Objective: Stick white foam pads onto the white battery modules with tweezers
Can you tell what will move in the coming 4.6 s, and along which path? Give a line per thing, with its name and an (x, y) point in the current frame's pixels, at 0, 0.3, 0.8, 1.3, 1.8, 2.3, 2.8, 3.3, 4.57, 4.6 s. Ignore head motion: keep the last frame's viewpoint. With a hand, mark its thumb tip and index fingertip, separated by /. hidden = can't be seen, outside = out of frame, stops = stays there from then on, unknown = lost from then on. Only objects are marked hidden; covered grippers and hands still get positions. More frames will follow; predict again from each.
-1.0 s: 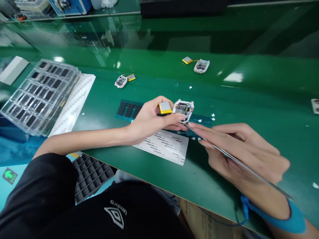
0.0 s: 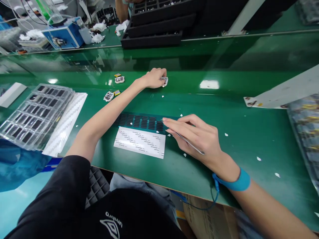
metal tweezers: (186, 140) (192, 133) (187, 134) (178, 133) (182, 126) (182, 130) (181, 126) (180, 134) (184, 132) (188, 129)
white module with yellow battery: (164, 81) (169, 88) (165, 120) (161, 125) (161, 126) (161, 127) (162, 130) (163, 129) stops
left hand: (163, 82)/(166, 79) (171, 86)/(163, 85) (175, 119)/(169, 115) (170, 123)/(174, 121) (166, 126)/(170, 126) (170, 125)/(168, 124) (168, 128)/(168, 128) (170, 128)/(169, 128) (168, 125)/(162, 125) (168, 125)/(162, 126)
right hand: (170, 131)/(167, 123) (174, 128)/(171, 119) (173, 126)/(176, 118) (171, 129)/(171, 126) (171, 130)/(174, 128) (175, 132)/(170, 125) (173, 129)/(173, 124) (174, 127)/(171, 122) (175, 128)/(170, 125) (174, 126)/(170, 127)

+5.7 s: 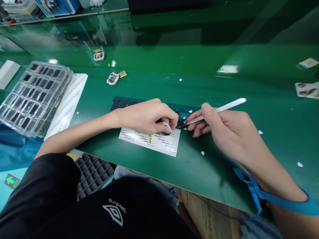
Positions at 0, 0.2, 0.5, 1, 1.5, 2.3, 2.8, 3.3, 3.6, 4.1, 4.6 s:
metal tweezers: (213, 112) (213, 112) (194, 126) (190, 126) (242, 103) (236, 105) (239, 104) (222, 106) (215, 106) (212, 108) (213, 109)
white module with yellow battery: (165, 127) (165, 127) (166, 128) (166, 130) (177, 124) (183, 129) (184, 130) (180, 115) (166, 100) (169, 112) (170, 112)
left hand: (170, 132)/(169, 134) (170, 132)/(169, 134) (168, 131)/(169, 134) (167, 131)/(167, 134) (185, 128)/(186, 126) (189, 139)/(193, 134) (187, 134)/(196, 134) (177, 114)/(186, 112) (170, 97)/(167, 99) (171, 110)/(176, 110) (167, 112)/(176, 112)
right hand: (201, 104)/(188, 127) (196, 107)/(187, 127) (185, 124)/(179, 141) (182, 121)/(180, 139) (231, 95)/(204, 112) (222, 98)/(200, 118) (219, 100)/(202, 119) unknown

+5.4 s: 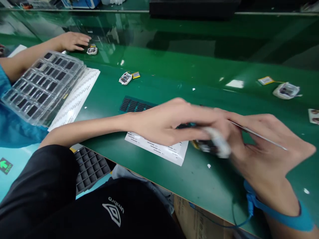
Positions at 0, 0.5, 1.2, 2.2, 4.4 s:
metal tweezers: (254, 134) (246, 144) (223, 155) (237, 151) (259, 159)
white module with yellow battery: (215, 142) (189, 86) (190, 104) (194, 103) (190, 117)
left hand: (208, 126)/(207, 136) (184, 85)/(182, 89) (194, 106)/(178, 106) (202, 106)/(183, 104) (199, 119)/(180, 117)
right hand: (219, 124)/(217, 112) (220, 136)/(220, 117) (202, 146)/(202, 129) (208, 138)/(219, 122) (234, 154)/(231, 135)

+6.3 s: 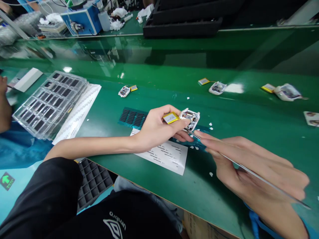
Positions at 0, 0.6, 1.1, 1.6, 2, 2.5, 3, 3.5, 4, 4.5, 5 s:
metal tweezers: (244, 169) (254, 164) (244, 172) (223, 162) (220, 161) (274, 151) (244, 168) (246, 164) (243, 154) (240, 143) (238, 133)
white module with yellow battery: (189, 120) (190, 118) (195, 123) (165, 77) (143, 68) stops
white module with yellow battery: (217, 88) (217, 88) (217, 88) (217, 88) (217, 88) (207, 99) (217, 138) (211, 134) (204, 131) (197, 128) (192, 125)
left hand: (208, 124)/(184, 118) (196, 119)/(190, 110) (196, 120)/(194, 113) (160, 79)/(164, 76) (198, 79)/(202, 75) (208, 89)/(198, 93) (229, 137)/(225, 131) (217, 130)/(213, 126) unknown
right hand: (206, 151)/(203, 145) (211, 146)/(205, 138) (209, 150)/(199, 140) (204, 147)/(198, 141) (200, 145)/(196, 139) (234, 141)/(228, 144) (214, 141)/(231, 138) (210, 139)/(221, 135) unknown

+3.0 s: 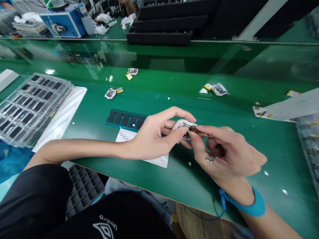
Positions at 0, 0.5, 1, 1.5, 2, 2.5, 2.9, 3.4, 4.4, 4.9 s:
metal tweezers: (208, 153) (210, 149) (207, 142) (205, 133) (203, 125) (197, 129) (190, 137) (210, 132) (206, 120) (202, 123)
white module with yellow battery: (185, 129) (180, 126) (176, 124) (171, 122) (167, 120) (173, 122) (174, 127) (178, 129) (180, 128) (170, 142)
left hand: (194, 128)/(193, 124) (187, 124)/(185, 121) unknown
right hand: (188, 134)/(197, 129) (185, 132)/(191, 128) unknown

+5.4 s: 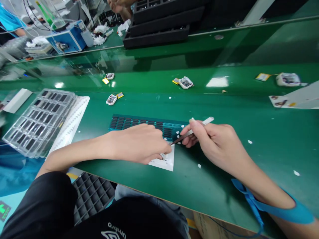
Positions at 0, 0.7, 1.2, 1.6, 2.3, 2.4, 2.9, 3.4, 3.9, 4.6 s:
metal tweezers: (192, 131) (193, 130) (192, 129) (191, 130) (226, 117) (227, 117) (223, 118) (226, 119) (202, 125) (196, 135)
white module with yellow battery: (163, 157) (166, 157) (163, 156) (163, 154) (181, 134) (182, 135) (183, 138) (182, 136) (165, 132) (161, 134)
left hand: (157, 154)/(151, 154) (157, 152)/(153, 154) (160, 155)/(157, 154) (160, 154)/(158, 155) (179, 147)/(192, 131) (180, 147)/(194, 131) (182, 148)/(195, 139) (182, 136)/(193, 135) (164, 130)/(169, 134) (161, 133)/(165, 139)
right hand: (190, 121)/(180, 139) (170, 134)/(172, 142) (174, 133)/(173, 140) (176, 133)/(175, 139) (202, 116)/(193, 127) (203, 115)/(193, 128) (201, 117)/(194, 130) (198, 118)/(192, 131) (181, 128)/(181, 136) (183, 132)/(178, 129)

